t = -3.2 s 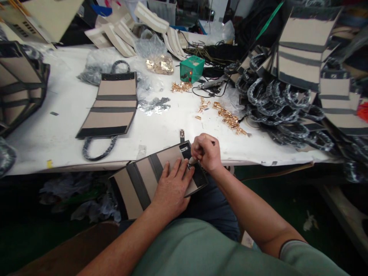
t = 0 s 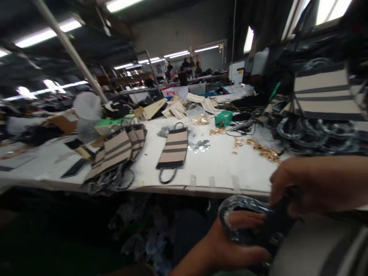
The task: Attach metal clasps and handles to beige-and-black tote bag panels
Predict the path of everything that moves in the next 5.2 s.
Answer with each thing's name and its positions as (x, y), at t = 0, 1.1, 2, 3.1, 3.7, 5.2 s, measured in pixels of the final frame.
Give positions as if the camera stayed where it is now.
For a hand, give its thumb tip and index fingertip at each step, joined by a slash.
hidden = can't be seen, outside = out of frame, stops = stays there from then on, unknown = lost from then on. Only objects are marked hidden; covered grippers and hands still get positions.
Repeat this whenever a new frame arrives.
beige-and-black tote bag panel: (322, 249) (264, 200) (261, 193) (266, 195) (270, 205) (268, 206)
small dark hand tool: hidden (243, 150) (226, 171) (239, 171) (237, 175) (265, 189)
left hand: (278, 269)/(273, 230) (232, 192)/(231, 193) (230, 188)/(230, 192) (231, 191)/(231, 194) (223, 197)/(221, 198) (230, 187)/(229, 175)
right hand: (298, 213)/(280, 208) (231, 153)/(233, 157) (216, 168)/(225, 176) (226, 167)/(233, 178) (234, 178)/(232, 175) (235, 182)/(233, 178)

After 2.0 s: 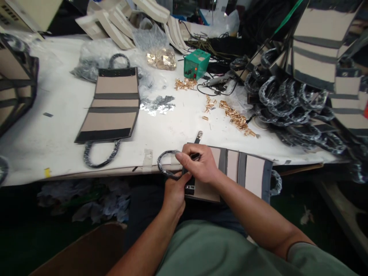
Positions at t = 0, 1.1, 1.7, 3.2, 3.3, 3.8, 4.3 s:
beige-and-black tote bag panel: (229, 175) (233, 176) (232, 182) (228, 181) (230, 181) (225, 179) (225, 179)
small dark hand tool: (194, 157) (211, 155) (204, 151) (229, 164) (228, 164) hidden hidden
left hand: (194, 171)/(193, 173) (195, 175)/(194, 174) (185, 183)/(181, 179) (194, 166)/(194, 150) stops
right hand: (179, 155)/(191, 163) (194, 151)/(201, 163) (200, 155)/(197, 150) (200, 159)/(198, 154) (199, 159)/(197, 154) (230, 125)/(227, 121) (244, 121)/(239, 121)

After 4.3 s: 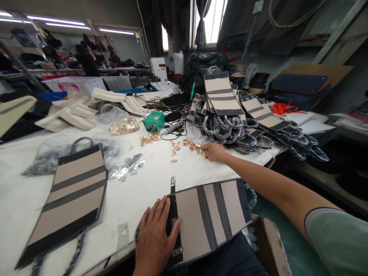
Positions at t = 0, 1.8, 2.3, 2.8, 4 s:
beige-and-black tote bag panel: (210, 217) (189, 210) (193, 218) (218, 227) (212, 219)
left hand: (175, 220)/(170, 199) (178, 240)/(171, 208) (181, 242)/(171, 211) (181, 232)/(172, 208) (178, 223)/(173, 201)

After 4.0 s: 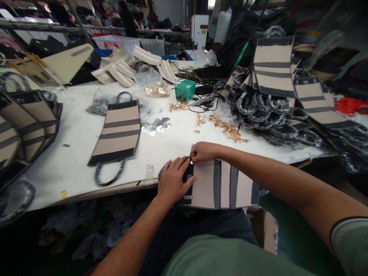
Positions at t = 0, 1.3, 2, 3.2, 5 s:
beige-and-black tote bag panel: (223, 184) (220, 174) (219, 175) (211, 172) hidden
small dark hand tool: hidden (208, 153) (203, 148) (196, 145) (191, 146)
left hand: (192, 177)/(191, 160) (189, 161)/(191, 161) (189, 162)/(189, 158) (191, 158)/(186, 158) unknown
right hand: (195, 162)/(195, 163) (210, 132)/(208, 142) (193, 143)/(197, 156) (198, 129)/(199, 145) (183, 139)/(189, 153)

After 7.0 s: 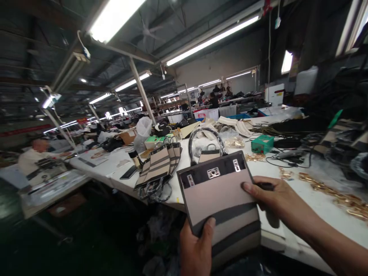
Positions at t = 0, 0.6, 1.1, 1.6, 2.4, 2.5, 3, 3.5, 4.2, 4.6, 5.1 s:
beige-and-black tote bag panel: (223, 215) (176, 171) (163, 159) stops
beige-and-black tote bag panel: (209, 156) (209, 156) (213, 162) (221, 156) (317, 238) (312, 246) (281, 242) (263, 237) (253, 232) (249, 230) (253, 225)
small dark hand tool: (269, 201) (279, 218) (270, 199) (272, 198) outside outside outside outside hidden hidden hidden
right hand: (245, 184)/(243, 189) (259, 192)/(261, 202) (258, 193)/(259, 202) (259, 191)/(261, 200) (328, 252)/(302, 239) (333, 258)/(310, 256) (305, 261)/(296, 268) (302, 250)/(297, 260) (274, 220)/(268, 208) stops

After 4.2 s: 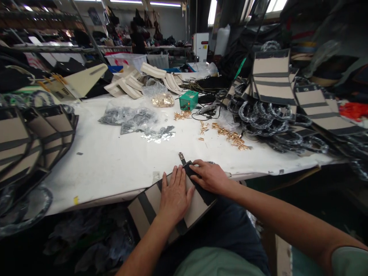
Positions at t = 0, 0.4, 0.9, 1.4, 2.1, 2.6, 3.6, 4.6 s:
beige-and-black tote bag panel: (171, 205) (169, 204) (170, 200) (170, 208) (174, 204) (179, 212) (169, 207) (170, 204)
small dark hand tool: hidden hidden hidden (201, 160) hidden hidden (191, 162) hidden
left hand: (191, 185)/(185, 169) (191, 184)/(184, 168) (190, 183)/(185, 168) (189, 185)/(184, 168) (192, 193)/(184, 171) (195, 193)/(185, 171) (191, 185)/(185, 167) (184, 171)/(186, 167)
right hand: (192, 176)/(188, 166) (194, 173)/(188, 166) (193, 173)/(188, 166) (197, 163)/(193, 159) (189, 128)/(193, 132) unknown

